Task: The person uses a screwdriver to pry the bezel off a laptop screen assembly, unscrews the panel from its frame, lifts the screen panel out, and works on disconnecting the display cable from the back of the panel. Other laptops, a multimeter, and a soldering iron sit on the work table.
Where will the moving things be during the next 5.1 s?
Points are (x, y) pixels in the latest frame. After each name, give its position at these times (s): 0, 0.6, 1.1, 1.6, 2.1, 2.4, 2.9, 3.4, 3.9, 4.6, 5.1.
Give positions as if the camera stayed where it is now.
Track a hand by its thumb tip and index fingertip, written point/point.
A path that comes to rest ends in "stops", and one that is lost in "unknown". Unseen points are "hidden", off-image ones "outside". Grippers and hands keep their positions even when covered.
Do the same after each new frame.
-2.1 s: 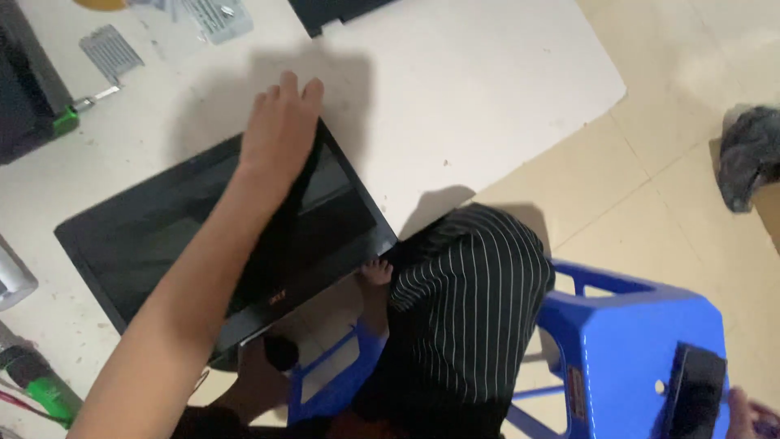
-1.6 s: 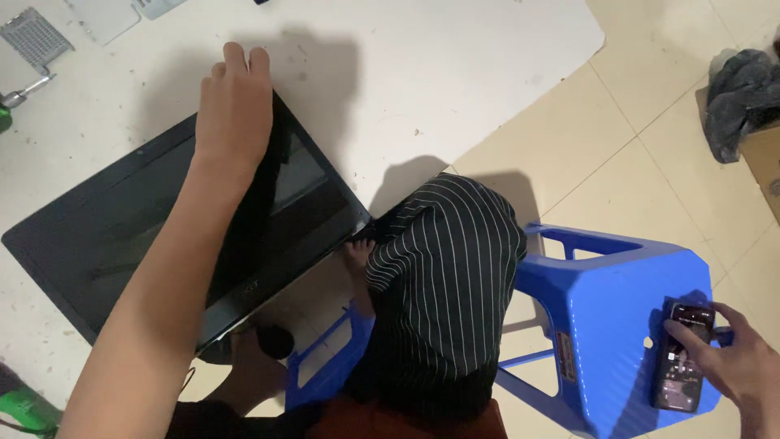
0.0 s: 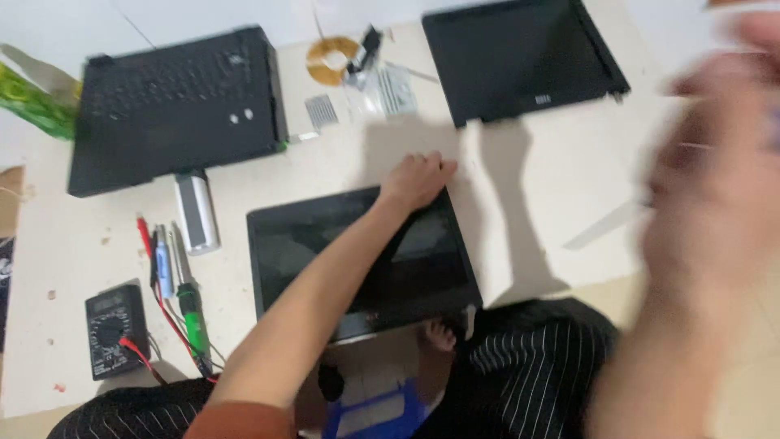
blue-handled screwdriver: hidden (581, 158) (604, 169) (609, 162) (600, 172) (598, 174) (592, 175) (590, 174) (571, 166) (506, 265) (511, 258)
left hand: (437, 175)/(438, 169) (431, 172)/(429, 181) (394, 108)/(388, 120) (364, 95)/(368, 85) (416, 163)/(425, 160) (395, 149)/(396, 149) (408, 148)/(411, 148) (376, 99)/(379, 94) (336, 155)/(324, 168) (263, 311)/(246, 316) (237, 297)/(235, 302)
right hand: (758, 71)/outside (554, 111)/(558, 92) (585, 121)/(584, 108) (583, 116)/(581, 108) (578, 129)/(571, 120) (576, 131)/(571, 120) (568, 134)/(561, 124) (567, 132)/(561, 123) (534, 153)/(527, 144) (458, 257)/(477, 255) (461, 242)/(477, 247)

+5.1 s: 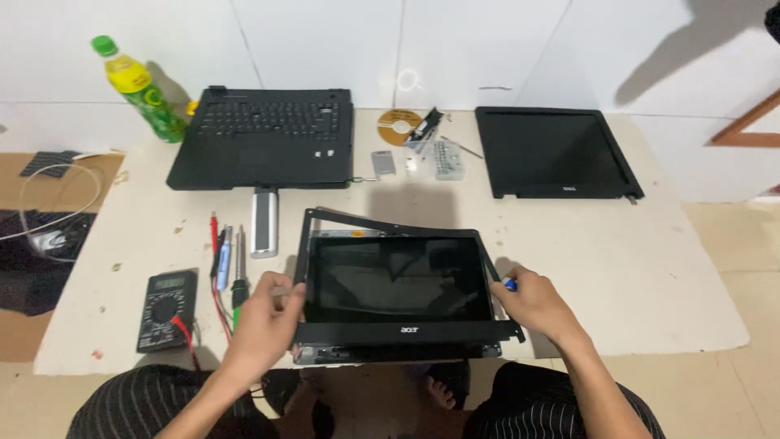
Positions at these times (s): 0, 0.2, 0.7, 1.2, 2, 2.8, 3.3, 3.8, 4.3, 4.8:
blue-handled screwdriver: (536, 305) (535, 304) (510, 292) (658, 307) (644, 287) (512, 281) (515, 286) (501, 258) (423, 263) (362, 281)
black Acer screen bezel: (402, 280) (399, 273) (404, 272) (635, 173) (593, 205) (574, 199) stops
laptop screen panel in gray lid: (397, 291) (397, 291) (397, 291) (397, 291) (396, 297) (398, 296) (397, 300) (395, 277) (387, 272) (392, 271)
left hand: (301, 289)/(296, 295) (300, 275)/(292, 285) (319, 279)/(310, 297) (339, 311)/(347, 292) (327, 337)/(322, 302) (304, 298)/(297, 281) (319, 296)/(300, 273) (298, 278)/(291, 256) (304, 328)/(308, 312) (309, 331)/(314, 322)
right hand: (493, 283)/(505, 293) (493, 281)/(504, 297) (488, 273)/(494, 259) (653, 275)/(648, 288) (643, 267)/(638, 279) (483, 268)/(490, 279) (482, 262)/(492, 277) (481, 241)/(485, 259) (423, 207)/(400, 224) (343, 269)/(358, 277)

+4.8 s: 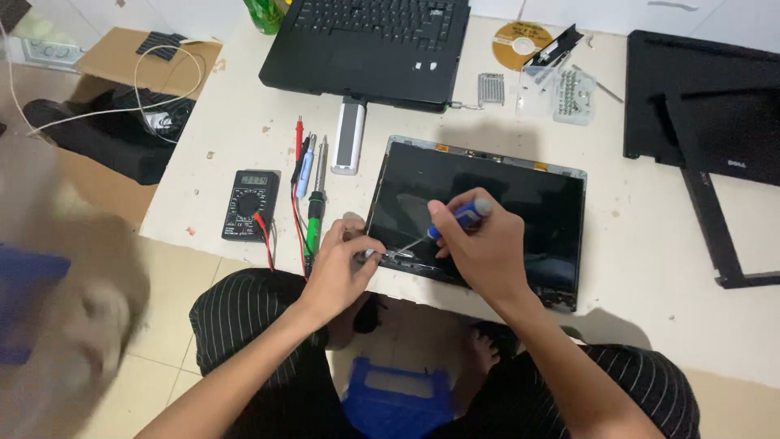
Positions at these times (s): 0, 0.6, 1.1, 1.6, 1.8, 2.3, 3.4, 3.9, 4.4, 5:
blue-handled screwdriver: (448, 223) (414, 216) (413, 210) (414, 210) (399, 219) (381, 226) (378, 227) (386, 213) (384, 213) (382, 221)
left hand: (377, 260)/(383, 252) (377, 259)/(386, 247) (377, 255)/(389, 245) (377, 256)/(388, 244) (378, 256)/(382, 248) (377, 237)/(387, 235) (370, 231)/(389, 210) (391, 241)/(396, 208) (386, 236)/(390, 217) (388, 234)/(389, 224)
right hand: (431, 206)/(445, 218) (394, 198)/(412, 216) (392, 189)/(412, 205) (397, 188)/(415, 206) (375, 219)/(392, 194) (369, 212)/(368, 182) (361, 225)/(363, 214) (379, 216)/(376, 178) (391, 214)/(373, 191) (379, 220)/(373, 197)

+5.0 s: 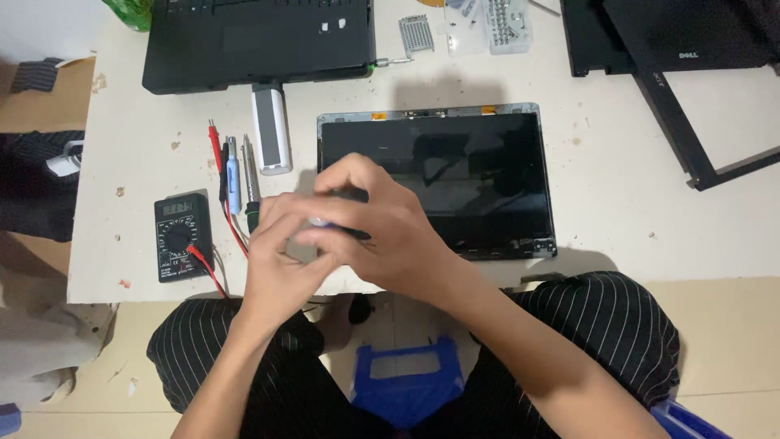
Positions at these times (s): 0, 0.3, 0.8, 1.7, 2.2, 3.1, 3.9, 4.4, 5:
blue-handled screwdriver: (319, 223) (321, 231) (319, 213) (322, 223) (336, 208) (406, 186) (497, 151) (531, 134) (420, 192)
left hand: (335, 232)/(332, 221) (353, 239)/(331, 220) (345, 229)/(335, 225) (339, 259)/(344, 248) (341, 259)/(348, 246) (344, 251)/(347, 254) (344, 231)/(341, 227) (326, 250)/(345, 244) (332, 248)/(340, 231)
right hand: (310, 227)/(293, 203) (293, 248)/(285, 214) (321, 214)/(291, 183) (313, 225)/(288, 205) (333, 209)/(309, 181) (393, 181)/(387, 139) (496, 134)/(515, 76) (533, 116)/(553, 73) (427, 179)/(439, 151)

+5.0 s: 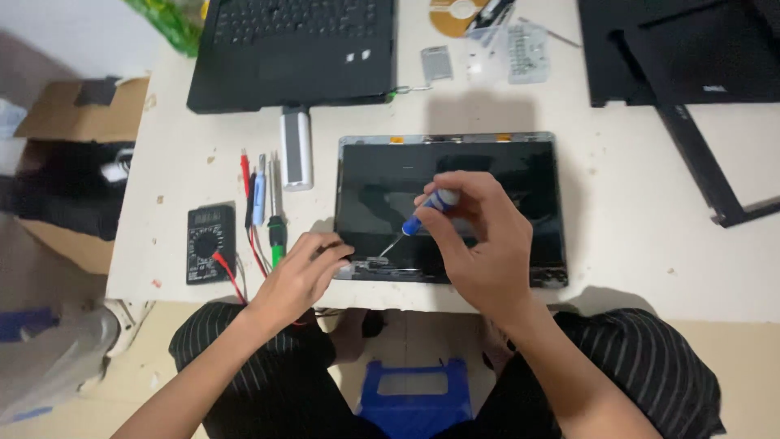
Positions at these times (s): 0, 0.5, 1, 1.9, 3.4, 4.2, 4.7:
blue-handled screwdriver: (418, 221) (376, 223) (389, 215) (409, 212) (564, 166) (624, 260) (616, 257)
left hand: (341, 265)/(349, 249) (340, 267)/(341, 247) (340, 266)/(343, 250) (351, 277)/(352, 263) (419, 186)/(422, 194) (504, 295)/(510, 281) (498, 294)/(508, 280)
right hand: (426, 209)/(437, 184) (376, 229)/(389, 184) (397, 216)/(417, 166) (411, 204)/(450, 166) (554, 149)/(578, 132) (624, 243)/(645, 249) (623, 239)/(637, 244)

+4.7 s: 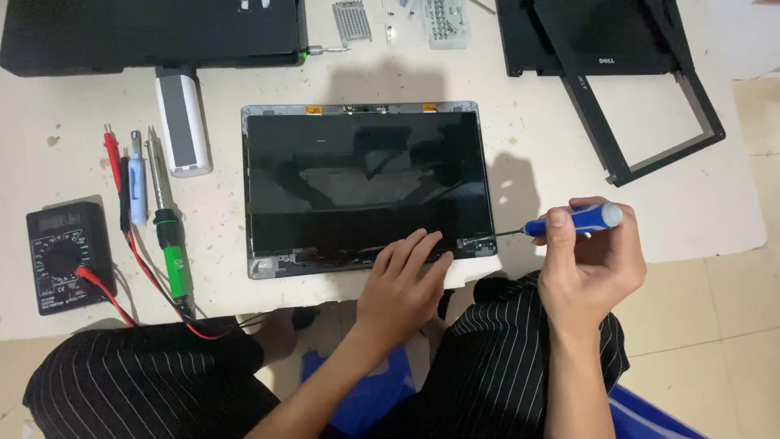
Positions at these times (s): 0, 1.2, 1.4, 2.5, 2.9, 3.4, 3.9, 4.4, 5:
blue-handled screwdriver: (555, 226) (525, 230) (523, 223) (535, 225) (537, 220) (540, 226) (549, 226) (540, 224) (560, 228)
left hand: (439, 271)/(449, 256) (473, 259)/(475, 232) (520, 243)/(530, 191) (534, 242)/(539, 209) (529, 239)/(537, 212) (533, 241)/(533, 208) (457, 249)/(460, 240) (459, 249)/(462, 241) (467, 254)/(465, 239)
right hand: (562, 207)/(572, 211) (549, 217)/(563, 199) (554, 214)/(552, 191) (556, 213)/(586, 176) (571, 215)/(572, 183) (526, 211)/(554, 192) (583, 222)/(615, 167) (511, 218)/(566, 182) (553, 220)/(620, 183)

